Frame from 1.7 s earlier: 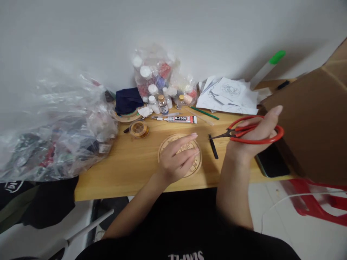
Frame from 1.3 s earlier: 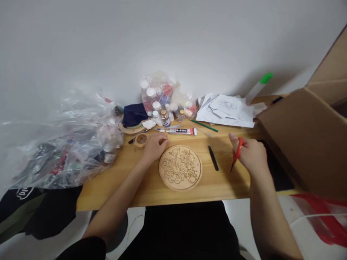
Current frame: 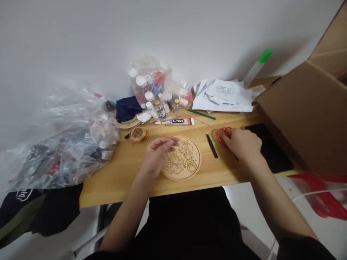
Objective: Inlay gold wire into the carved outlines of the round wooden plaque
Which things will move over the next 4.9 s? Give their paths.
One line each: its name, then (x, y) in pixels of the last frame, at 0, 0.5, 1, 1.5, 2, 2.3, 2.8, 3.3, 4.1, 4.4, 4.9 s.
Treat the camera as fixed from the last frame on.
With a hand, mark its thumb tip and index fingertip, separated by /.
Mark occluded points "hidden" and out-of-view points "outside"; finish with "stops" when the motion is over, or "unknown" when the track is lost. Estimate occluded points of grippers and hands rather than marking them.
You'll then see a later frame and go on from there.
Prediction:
left hand: (173, 142)/(173, 145) (190, 172)/(194, 174) (190, 180)/(194, 182) (180, 174)/(171, 155) (183, 180)/(173, 164) (205, 182)/(198, 166) (219, 170)/(206, 151) (220, 169)/(206, 152) (217, 169)/(205, 154) (201, 176)/(201, 169) (164, 170)/(158, 153)
right hand: (220, 132)/(230, 138) (201, 161)/(201, 167) (193, 178)/(194, 180) (212, 148)/(210, 150) (201, 149)/(205, 144) (214, 142)/(211, 143) (211, 156)/(205, 146) (210, 156)/(205, 147) (212, 153)/(207, 147) (214, 153)/(211, 149) (209, 149)/(207, 151)

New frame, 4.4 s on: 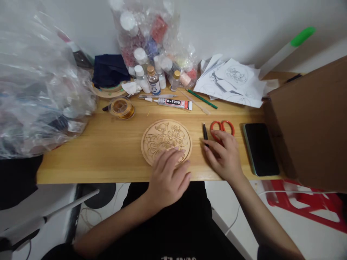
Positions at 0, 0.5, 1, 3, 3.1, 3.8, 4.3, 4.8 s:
short piece of gold wire: (149, 112) hidden hidden hidden hidden (180, 167) (178, 175) (183, 169)
left hand: (186, 170)/(188, 162) (146, 156)/(141, 136) (146, 157)/(144, 139) unknown
right hand: (206, 147)/(204, 141) (202, 141)/(199, 143) (196, 132)/(194, 133) (213, 142)/(211, 141) (211, 143)/(208, 142) (188, 166)/(177, 162) (187, 176)/(180, 172) (190, 173)/(185, 170)

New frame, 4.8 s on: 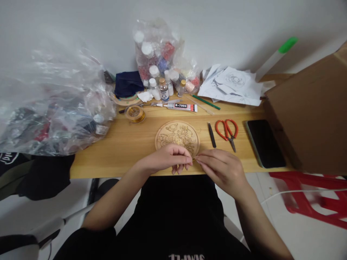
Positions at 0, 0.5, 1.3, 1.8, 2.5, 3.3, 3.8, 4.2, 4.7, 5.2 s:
round carved wooden plaque: (177, 142) (177, 142) (177, 142) (177, 142) (177, 142) (177, 142) (177, 145) (184, 150) stops
short piece of gold wire: (194, 159) (195, 158) (200, 158) (201, 161) (205, 169) (195, 172) (176, 155) (167, 147) (167, 130) (166, 134)
left hand: (194, 162)/(190, 167) (194, 162)/(191, 167) (195, 162)/(196, 160) (198, 161)/(196, 163) (200, 169)/(198, 173) (192, 176)/(188, 178) (173, 123)/(174, 126) (163, 146)/(160, 150) (162, 138)/(167, 134) (165, 147)/(165, 141)
right hand: (200, 161)/(196, 159) (202, 161)/(197, 160) (206, 161)/(204, 161) (206, 162)/(204, 163) (209, 170)/(207, 172) (198, 168)/(197, 169) (205, 142)/(207, 143) (202, 140)/(198, 138) (175, 133)/(173, 136) (171, 135)/(170, 138)

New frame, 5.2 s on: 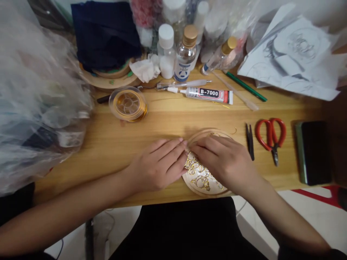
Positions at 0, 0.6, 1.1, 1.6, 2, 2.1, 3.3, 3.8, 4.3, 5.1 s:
black tweezers: (250, 142) (250, 142) (250, 142) (250, 142) (250, 142) (250, 142) (250, 142) (251, 143) (325, 149) (276, 140)
short piece of gold wire: (187, 144) (191, 153) (190, 150) (188, 147) (188, 148) (188, 147) (188, 149) hidden hidden hidden
left hand: (188, 168)/(187, 157) (185, 161)/(189, 161) (185, 153)/(185, 154) (187, 149)/(182, 152) (186, 150)/(180, 155) (186, 150)/(180, 155) (187, 162)/(185, 158) (187, 161)/(186, 157) (191, 178)/(188, 160) (190, 191)/(195, 140)
right hand: (197, 149)/(192, 150) (198, 156)/(192, 157) (198, 150)/(192, 151) (194, 149)/(191, 150) (193, 150)/(190, 151) (193, 150)/(190, 150) (196, 151)/(190, 150) (253, 137)/(256, 124) (328, 140)/(310, 130) (268, 130)/(258, 124)

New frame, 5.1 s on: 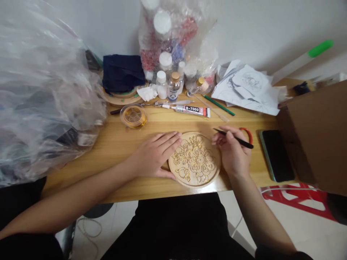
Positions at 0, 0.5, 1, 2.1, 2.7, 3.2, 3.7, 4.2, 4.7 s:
black tweezers: (234, 139) (225, 138) (219, 127) (220, 126) (221, 126) (238, 124) (250, 123) (241, 122) (245, 119)
left hand: (179, 182)/(182, 141) (179, 179)/(181, 142) (179, 177)/(182, 143) (174, 152)/(166, 155) (173, 148)/(167, 155) (218, 125)/(218, 127) (226, 120)/(218, 127) (199, 121)/(194, 117) (189, 120)/(187, 121)
right hand: (229, 132)/(223, 129) (216, 137)/(213, 139) (212, 127)/(210, 126) (216, 125)/(213, 124) (216, 124)/(210, 126) (224, 122)/(220, 124) (235, 123)/(228, 123) (229, 119)/(223, 118) (244, 108)/(222, 116)

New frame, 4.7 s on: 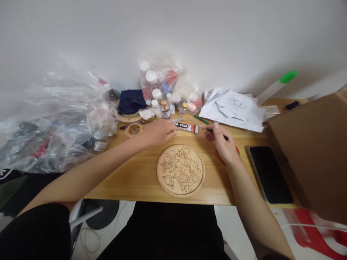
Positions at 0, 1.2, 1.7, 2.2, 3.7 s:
black tweezers: (218, 134) (177, 150) (176, 151) (178, 151) (175, 153)
left hand: (175, 134)/(175, 135) (161, 157)/(162, 155) (161, 157)/(163, 155) (161, 160)/(163, 155) (167, 169)/(165, 154)
right hand: (213, 125)/(202, 131) (170, 154)/(168, 151) stops

